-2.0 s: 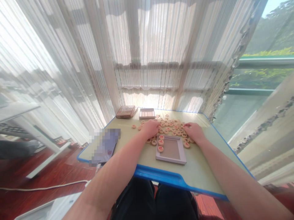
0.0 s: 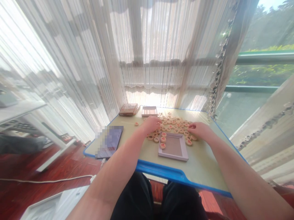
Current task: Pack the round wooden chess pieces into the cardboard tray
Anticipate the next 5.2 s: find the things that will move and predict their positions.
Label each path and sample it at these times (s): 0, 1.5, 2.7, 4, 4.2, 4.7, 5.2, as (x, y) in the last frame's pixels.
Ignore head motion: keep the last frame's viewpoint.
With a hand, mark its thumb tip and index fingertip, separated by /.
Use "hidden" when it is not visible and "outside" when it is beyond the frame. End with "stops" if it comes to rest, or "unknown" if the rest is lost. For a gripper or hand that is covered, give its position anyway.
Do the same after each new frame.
left hand: (159, 124)/(162, 124) (162, 126)/(160, 126) (160, 121)/(163, 122) (164, 125)/(163, 126) (162, 124)/(164, 122) (163, 124)/(166, 124) (166, 121)/(166, 124)
right hand: (188, 130)/(189, 129) (185, 123)/(185, 122) (179, 124)/(178, 126) (180, 126)/(178, 124) (180, 126)/(176, 125) (184, 125)/(181, 126) (185, 123)/(184, 124)

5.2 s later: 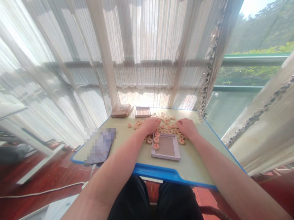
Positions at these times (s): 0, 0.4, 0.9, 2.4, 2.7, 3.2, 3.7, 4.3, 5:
left hand: (160, 121)/(160, 124) (158, 122)/(158, 124) (155, 122)/(157, 122) (152, 120)/(156, 121) (152, 121)/(154, 119) (144, 120)/(147, 116) (147, 121)/(152, 119) (152, 122)/(153, 123) (153, 122)/(154, 123)
right hand: (178, 122)/(177, 123) (177, 123)/(175, 123) (177, 123)/(176, 121) (184, 121)/(182, 121) (187, 131)/(190, 131) (187, 137)/(187, 135) (183, 130)/(187, 134) (186, 131)/(189, 135) (181, 126)/(182, 129)

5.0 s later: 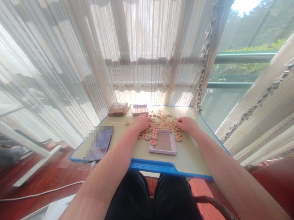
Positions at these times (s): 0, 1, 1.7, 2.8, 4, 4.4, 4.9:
left hand: (151, 120)/(152, 120) (145, 120)/(149, 117) (146, 120)/(149, 117) stops
right hand: (178, 123)/(178, 125) (177, 123)/(177, 125) (176, 123)/(177, 125) (161, 117)/(162, 117) (159, 116)/(158, 117) (157, 115)/(158, 117) (161, 113)/(161, 117)

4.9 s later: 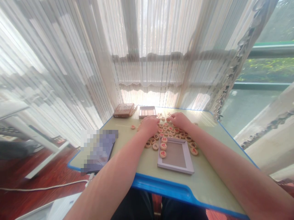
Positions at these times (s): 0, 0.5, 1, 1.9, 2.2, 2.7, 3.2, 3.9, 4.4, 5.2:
left hand: (156, 124)/(160, 123) (155, 125)/(159, 123) (155, 124)/(159, 124) (156, 124)/(159, 124) (156, 124)/(160, 124) (157, 124)/(160, 124) (157, 124)/(160, 124) (154, 124)/(159, 122) (155, 123)/(159, 121) (157, 120)/(152, 114)
right hand: (170, 117)/(171, 122) (174, 118)/(175, 118) (169, 121)/(171, 120) (176, 120)/(174, 118) (172, 122)/(171, 120) (173, 120)/(171, 119) (177, 122)/(176, 121) (178, 126)/(177, 122) stops

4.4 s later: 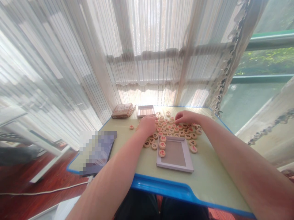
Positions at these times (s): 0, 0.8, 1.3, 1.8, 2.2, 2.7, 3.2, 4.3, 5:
left hand: (153, 123)/(158, 120) (155, 119)/(150, 113) (147, 116)/(137, 115) (152, 118)/(145, 118) (153, 119)/(150, 117) (155, 127)/(146, 120) (151, 147)/(150, 125) (152, 129)/(158, 129) (152, 122)/(153, 116)
right hand: (175, 123)/(176, 121) (175, 122)/(175, 120) (174, 118)/(178, 115) (177, 120)/(185, 121) (174, 122)/(182, 121) (179, 122)/(191, 126) (176, 121)/(188, 126) (175, 127)/(176, 123) (169, 118)/(167, 117)

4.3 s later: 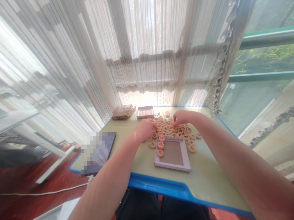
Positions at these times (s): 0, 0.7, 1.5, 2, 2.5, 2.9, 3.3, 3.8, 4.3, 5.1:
left hand: (151, 129)/(158, 130) (151, 122)/(152, 116) (151, 124)/(156, 121) (147, 122)/(150, 117) (154, 124)/(160, 123) (154, 124)/(159, 124) (148, 124)/(151, 118) (144, 121)/(145, 114) (144, 122)/(148, 116) (148, 120)/(153, 117)
right hand: (174, 127)/(176, 124) (168, 119)/(166, 117) (167, 119)/(166, 118) (171, 118)/(170, 117) (165, 122)/(162, 122) (168, 124)/(167, 123) (171, 126)/(169, 124) (169, 129)/(169, 126) (170, 129)/(167, 125) (172, 124)/(172, 124)

